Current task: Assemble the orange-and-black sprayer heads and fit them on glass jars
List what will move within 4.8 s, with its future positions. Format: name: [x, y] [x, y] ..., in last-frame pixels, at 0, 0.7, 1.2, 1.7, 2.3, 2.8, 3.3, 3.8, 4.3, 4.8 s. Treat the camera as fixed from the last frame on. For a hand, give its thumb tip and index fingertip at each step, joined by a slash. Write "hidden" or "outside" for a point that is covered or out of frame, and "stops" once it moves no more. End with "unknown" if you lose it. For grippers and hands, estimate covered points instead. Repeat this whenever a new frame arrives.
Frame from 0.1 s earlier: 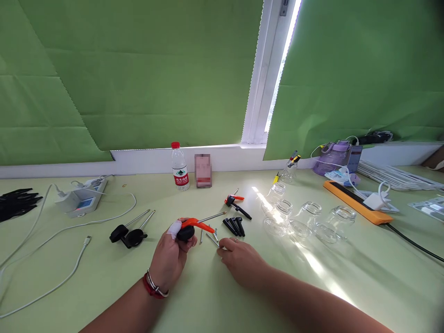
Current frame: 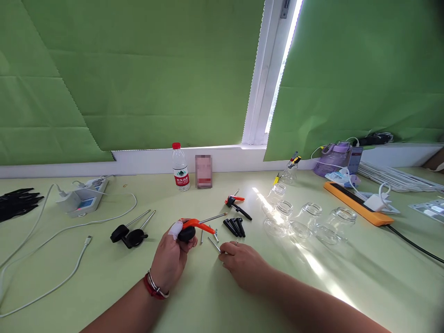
black sprayer cap with metal tube: [187, 233] [203, 247] [220, 268] [224, 272] [222, 269] [223, 273] [219, 268] [201, 240] [197, 235] [197, 236]
orange trigger lever: [197, 224] [217, 240] [233, 262] [235, 264] [223, 259] [217, 247] [212, 237] [208, 228] [202, 223] [202, 222]
silver metal pin: [214, 244] [221, 246] [230, 247] [227, 252] [226, 266] [224, 281] [222, 289] [214, 255] [211, 246] [209, 246]
black plastic handle: [241, 228] [241, 228] [241, 228] [241, 228] [241, 228] [241, 228] [241, 228] [241, 221] [238, 229] [225, 245]
left hand: [183, 221]/[192, 224] [202, 231]/[212, 233] [221, 247]/[232, 252] [224, 252]/[235, 262] [221, 248]/[233, 262] [225, 260]/[235, 266] [232, 279]/[234, 269] [210, 236]/[212, 240] [203, 229]/[206, 233] [203, 229]/[206, 232]
right hand: [230, 265]/[221, 264] [223, 298]/[222, 303] [237, 246]/[233, 247] [231, 248]/[228, 248] [227, 256]/[219, 259] [226, 280]/[215, 270] [222, 279]/[214, 261] [242, 226]/[241, 224] [240, 234]/[233, 229] [232, 248]/[224, 246]

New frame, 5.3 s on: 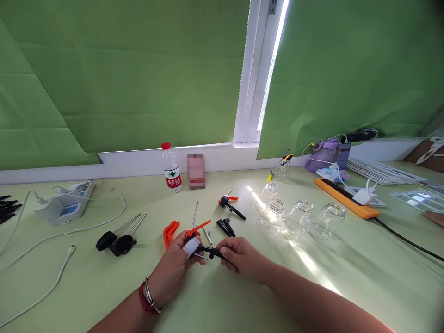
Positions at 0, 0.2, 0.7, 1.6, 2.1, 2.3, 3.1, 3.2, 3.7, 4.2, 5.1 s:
black sprayer cap with metal tube: [191, 243] [194, 247] [195, 248] [198, 241] [206, 239] [207, 237] [198, 255] [197, 257] [198, 273] stops
orange trigger lever: [198, 228] [201, 230] [203, 231] [205, 234] [203, 233] [200, 241] [180, 285] [177, 292] stops
black plastic handle: [217, 253] [215, 256] [215, 257] [216, 266] [218, 271] [217, 275] [204, 265] [202, 264] [194, 259] stops
left hand: [200, 237]/[202, 239] [210, 258]/[205, 241] [208, 256]/[204, 246] [212, 261]/[200, 235] [220, 282]/[200, 226] [220, 281]/[202, 227] unknown
right hand: [218, 251]/[217, 255] [216, 259]/[217, 265] [217, 261]/[217, 267] [212, 258]/[208, 261] [217, 257]/[207, 265] [216, 259]/[209, 268] [222, 239]/[218, 240] [221, 239]/[215, 240] [216, 240]/[217, 247] [217, 237]/[218, 243] [226, 237]/[220, 238]

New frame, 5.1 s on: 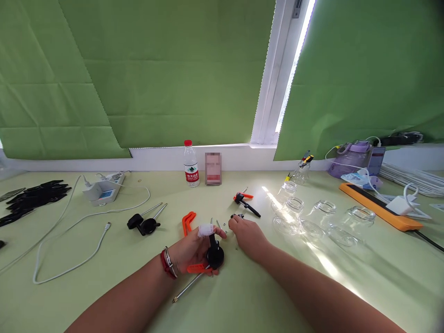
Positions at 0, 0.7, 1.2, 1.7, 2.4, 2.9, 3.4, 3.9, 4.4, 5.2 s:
small metal nut: [237, 248] hidden hidden [220, 233] hidden hidden hidden hidden hidden [219, 240]
left hand: [215, 227]/[225, 237] [214, 223]/[224, 235] [214, 224]/[225, 236] [217, 227]/[224, 242] [221, 232]/[222, 247] [221, 230]/[224, 249] [221, 230]/[224, 246] [222, 232]/[224, 247] [220, 230]/[225, 246] [218, 227]/[224, 242]
right hand: [239, 229]/[234, 230] [252, 279]/[246, 269] [241, 261]/[245, 259] [223, 241]/[225, 234] [220, 251]/[221, 239] [220, 253]/[221, 241] [221, 247]/[219, 240] [220, 249]/[220, 243] [221, 255]/[220, 243] [219, 251]/[227, 241]

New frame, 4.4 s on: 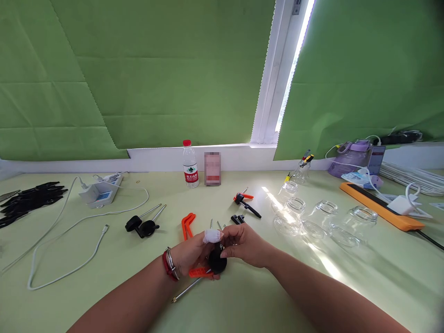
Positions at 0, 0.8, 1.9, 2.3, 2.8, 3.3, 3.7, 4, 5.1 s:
left hand: [221, 234]/[226, 250] [218, 231]/[224, 246] [219, 229]/[224, 247] [219, 228]/[224, 247] [219, 228]/[224, 249] [216, 221]/[225, 251] [219, 228]/[226, 253] stops

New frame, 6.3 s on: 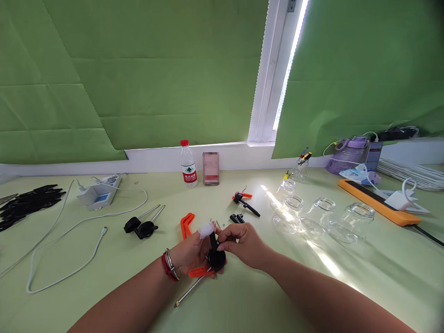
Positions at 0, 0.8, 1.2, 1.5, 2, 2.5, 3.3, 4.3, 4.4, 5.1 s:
black sprayer cap with metal tube: [216, 259] [218, 251] [218, 225] [215, 222] [222, 196] [247, 191] [248, 197] stops
orange trigger lever: [199, 272] [204, 266] [224, 235] [222, 234] [227, 189] [257, 192] [257, 197] stops
black plastic handle: [212, 240] [208, 233] [205, 239] [220, 261] [236, 214] [255, 204] [255, 206] [260, 213] stops
black sprayer cap with metal tube: [146, 229] [146, 229] [146, 229] [146, 229] [146, 229] [146, 229] [146, 229] [158, 232] [157, 232] [177, 237]
orange trigger lever: [187, 224] [187, 224] [187, 224] [187, 224] [187, 224] [187, 224] [187, 224] [189, 224] [190, 224] [230, 217]
left hand: [215, 221]/[223, 239] [207, 215]/[224, 231] [196, 247]/[217, 211] [227, 304]/[211, 214] [215, 235]/[201, 209] [187, 222]/[185, 207] [189, 216]/[185, 202] [171, 225]/[164, 224] [169, 227]/[165, 227] [193, 222]/[194, 225]
right hand: [218, 247]/[220, 245] [220, 243]/[225, 241] [219, 251]/[213, 270] [216, 260]/[223, 273] [237, 218]/[237, 223] [256, 209]/[256, 211] [263, 215]/[258, 213] [187, 244]/[190, 242] [190, 243]/[190, 241] [233, 223]/[232, 223]

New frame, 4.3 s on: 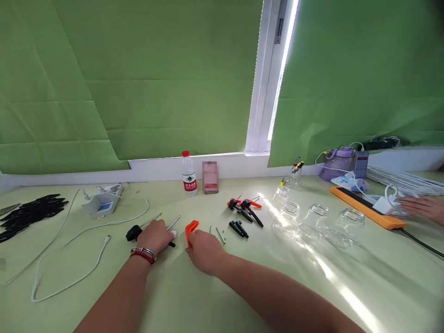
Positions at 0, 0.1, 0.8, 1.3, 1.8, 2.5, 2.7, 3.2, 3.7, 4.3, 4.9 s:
black sprayer cap with metal tube: [161, 239] [160, 239] [180, 242] [204, 243] [210, 241] [212, 240] [212, 240] [215, 245] [221, 255] [204, 232] [203, 231]
orange trigger lever: [192, 228] [192, 228] [229, 220] [246, 223] [240, 238] [240, 240] [239, 239] [235, 243] [232, 247] [213, 223] [212, 223]
left hand: [173, 232]/[166, 231] [171, 233]/[167, 234] [194, 228]/[196, 231] [215, 239]/[217, 236] [216, 241]/[217, 236] [226, 252]/[219, 235] [228, 254]/[222, 237] [231, 263]/[225, 243] [222, 237]/[231, 245] [200, 219]/[206, 226] [199, 218]/[204, 227]
right hand: [189, 250]/[192, 248] [192, 249]/[192, 247] [232, 227]/[232, 228] [248, 234]/[249, 239] [242, 248]/[245, 255] [242, 249]/[245, 256] [243, 248]/[245, 256] [240, 251]/[242, 259] [237, 254]/[240, 262] [239, 247]/[226, 240] [239, 260]/[220, 250]

